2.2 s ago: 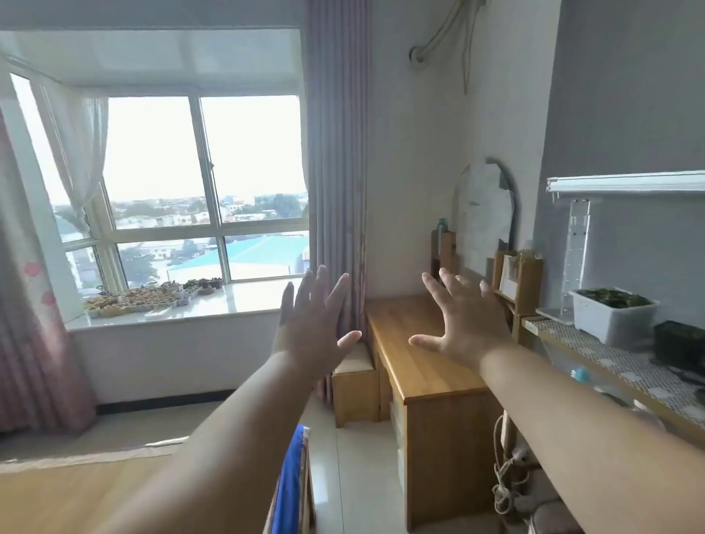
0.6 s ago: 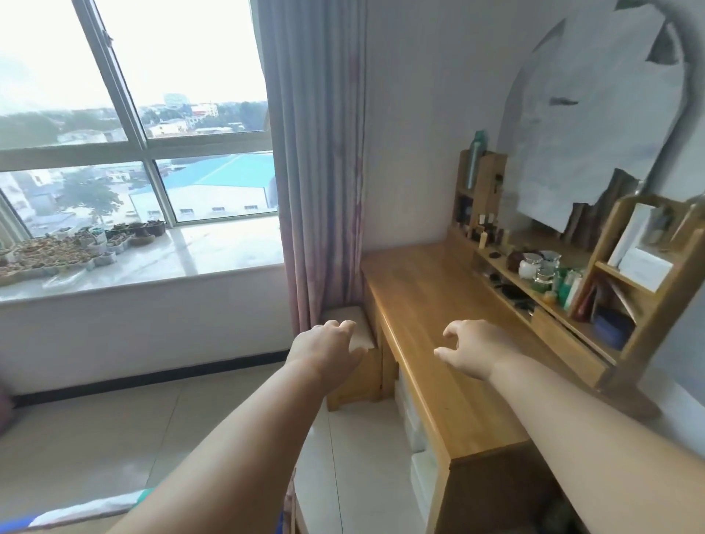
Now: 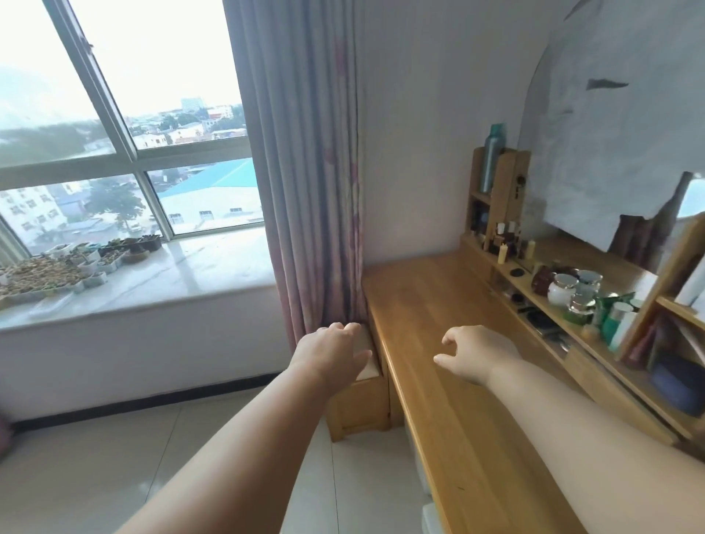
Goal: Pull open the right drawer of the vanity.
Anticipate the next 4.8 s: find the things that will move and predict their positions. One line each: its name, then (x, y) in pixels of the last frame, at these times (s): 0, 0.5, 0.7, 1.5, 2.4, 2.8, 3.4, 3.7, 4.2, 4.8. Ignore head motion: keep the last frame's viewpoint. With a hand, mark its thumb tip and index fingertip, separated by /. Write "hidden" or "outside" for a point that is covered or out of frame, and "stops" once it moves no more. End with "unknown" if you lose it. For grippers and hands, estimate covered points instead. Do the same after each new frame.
small wooden drawer: (617, 399) (617, 399) (617, 399) (617, 399) (617, 399) (617, 399) (614, 406) (616, 413) (608, 420) (610, 426)
left hand: (369, 345)/(358, 324) (367, 294)/(362, 280) (379, 289)/(377, 275) (504, 285)/(508, 274) (551, 313)/(566, 310) (550, 341)/(564, 337) (562, 360)/(578, 355) (559, 362)/(578, 350) (541, 370)/(556, 356) (551, 353)/(562, 353)
right hand: (435, 348)/(442, 333) (421, 298)/(434, 291) (438, 298)/(453, 293) (549, 305)/(560, 310) (597, 351)/(620, 367) (627, 393)/(647, 412) (634, 417)/(659, 426) (634, 423)/(650, 429) (611, 437)/(615, 433) (624, 435)/(644, 442)

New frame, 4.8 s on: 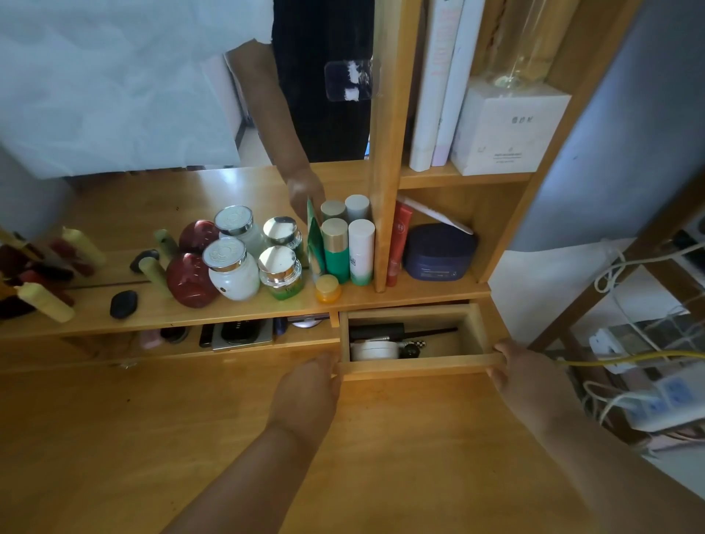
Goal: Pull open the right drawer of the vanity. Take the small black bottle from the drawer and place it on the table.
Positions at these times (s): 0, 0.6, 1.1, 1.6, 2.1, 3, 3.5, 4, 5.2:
small black bottle: (410, 351) (410, 351) (410, 351) (405, 357) (417, 351) (321, 357) (154, 435) (53, 517) (81, 514)
left hand: (340, 364)/(340, 344) (341, 385)/(339, 378) (342, 379)/(342, 374) (344, 380)/(342, 373) (341, 366)/(344, 358) (326, 376)/(332, 346) (166, 451)/(170, 432) (79, 532)/(85, 506) outside/(30, 473)
right hand: (486, 356)/(490, 339) (489, 367)/(491, 363) (416, 354)/(419, 334) (399, 350)/(407, 358) (413, 344)/(419, 350) (334, 337)/(337, 336) (156, 426)/(151, 424) (20, 527)/(53, 499) (95, 508)/(103, 433)

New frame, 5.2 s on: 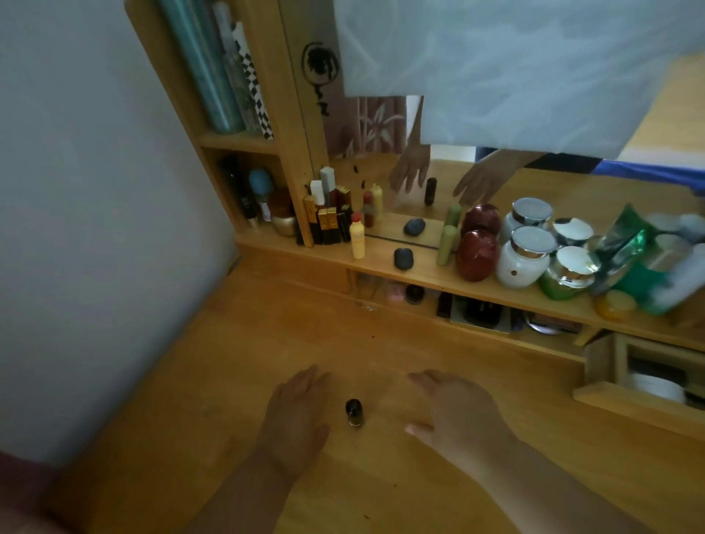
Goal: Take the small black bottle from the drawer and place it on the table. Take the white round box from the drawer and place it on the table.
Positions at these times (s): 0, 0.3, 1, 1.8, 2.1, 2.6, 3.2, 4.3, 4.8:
small wooden drawer: (650, 383) (650, 383) (650, 383) (659, 406) (674, 414) (678, 414) (681, 408) outside outside
white round box: (658, 388) (658, 388) (658, 388) (658, 388) (658, 388) (651, 402) (676, 405) (667, 405) (525, 390)
left hand: (327, 418)/(330, 364) (356, 375)/(371, 309) (607, 404)/(633, 350) (599, 420)/(608, 410) (618, 418)/(602, 419) (597, 422)/(603, 415) (601, 415)/(608, 409) (627, 407)/(667, 379) (501, 408)/(528, 370)
right hand: (399, 414)/(401, 357) (492, 410)/(492, 342) outside outside outside (644, 384)/(689, 387) (675, 388)/outside (661, 430)/outside (520, 414)/(550, 355)

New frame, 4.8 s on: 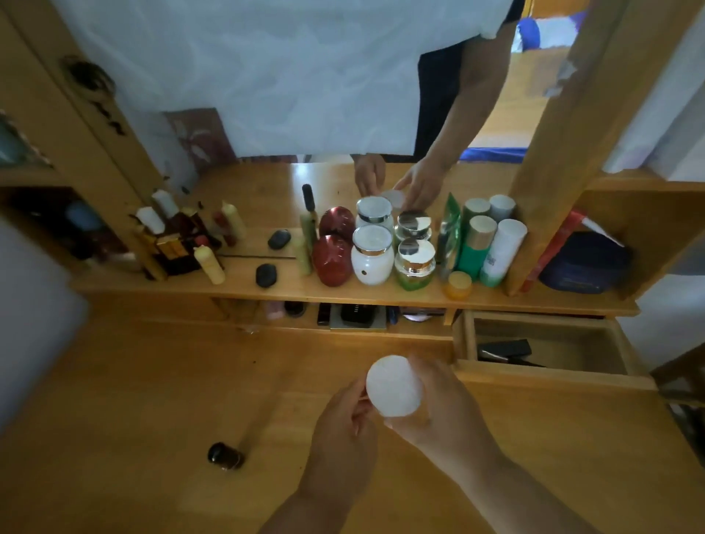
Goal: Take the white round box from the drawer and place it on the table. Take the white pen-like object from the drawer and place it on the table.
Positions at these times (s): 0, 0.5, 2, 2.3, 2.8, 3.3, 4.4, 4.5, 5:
small wooden drawer: (549, 349) (549, 349) (549, 349) (549, 349) (535, 352) (541, 364) stops
white round box: (393, 385) (318, 442) (292, 454) stops
left hand: (364, 413)/(382, 369) (291, 464)/(309, 422) (302, 482)/(323, 426) (397, 417)/(407, 355) (458, 392)/(462, 369) (471, 386)/(465, 390) (470, 395)/(465, 397) (469, 393)/(464, 395) (458, 415)/(465, 396)
right hand: (378, 416)/(402, 348) (304, 475)/(326, 408) (389, 468)/(403, 393) (524, 485)/(536, 413) (601, 415)/(594, 383) (604, 423)/(599, 409) (537, 369)/(531, 374) (538, 369)/(532, 371) (545, 372)/(541, 380)

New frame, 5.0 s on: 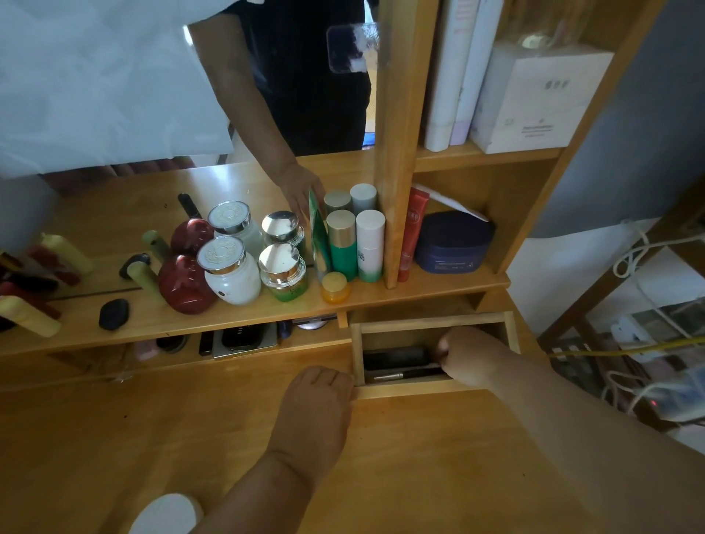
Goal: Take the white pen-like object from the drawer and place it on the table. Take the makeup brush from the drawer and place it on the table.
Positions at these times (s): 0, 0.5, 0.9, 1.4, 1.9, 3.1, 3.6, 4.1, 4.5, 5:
small wooden drawer: (434, 356) (430, 348) (430, 341) (431, 343) (431, 343) (431, 343) (431, 343) (429, 342) (435, 358) (436, 365)
white cosmetic pen: (424, 367) (424, 360) (444, 364) (375, 392) (246, 498) (226, 479) stops
left hand: (351, 427)/(354, 405) (350, 407)/(353, 394) (358, 371)/(359, 358) (329, 388)/(339, 368) (217, 435)/(252, 423) (223, 438)/(257, 426) (320, 390)/(337, 375) (345, 383)/(350, 379) (347, 413)/(349, 406) (348, 424)/(354, 403)
right hand: (436, 359)/(434, 368) (452, 352)/(445, 354) (482, 378)/(469, 363) (414, 413)/(404, 398) outside (294, 485)/(310, 465) (431, 394)/(432, 361) (475, 396)/(465, 377) (495, 430)/(481, 413) (470, 412)/(462, 393)

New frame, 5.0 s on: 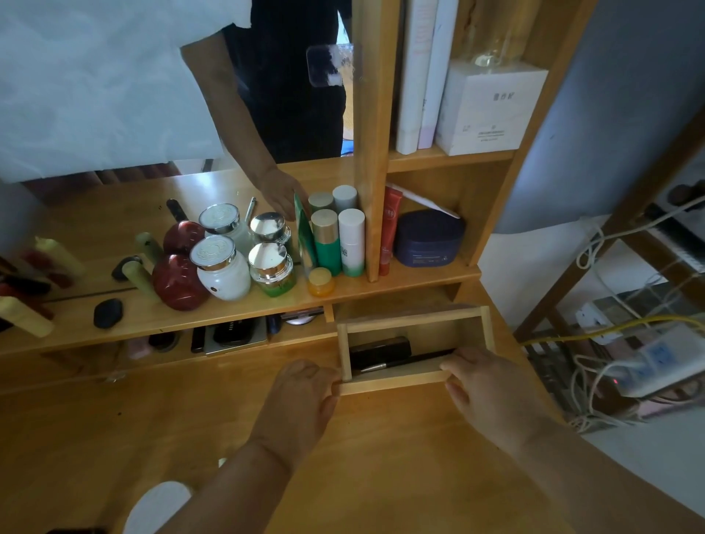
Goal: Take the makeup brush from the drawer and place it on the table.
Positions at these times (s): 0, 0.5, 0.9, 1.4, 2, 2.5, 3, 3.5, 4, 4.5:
small wooden drawer: (415, 350) (418, 347) (417, 347) (416, 343) (412, 340) (412, 339) (407, 331) stops
black makeup brush: (409, 360) (409, 360) (409, 360) (400, 350) (388, 351) (405, 351) (397, 318) (333, 410) (273, 479) (270, 489)
left hand: (335, 408)/(341, 388) (338, 402)/(342, 394) (338, 395)/(342, 390) (337, 391)/(342, 388) (338, 391)/(343, 391) (335, 385)/(340, 377) (341, 350)/(347, 326) (323, 357)/(324, 349) (285, 418)/(281, 425) (283, 434)/(277, 433)
right hand: (446, 391)/(439, 375) (403, 344)/(400, 321) (408, 342)/(397, 328) (406, 353)/(406, 331) (404, 345)/(395, 327) (419, 358)/(404, 342) (412, 329)/(398, 312) (343, 420)/(335, 405) (283, 502)/(293, 515) (279, 505)/(290, 497)

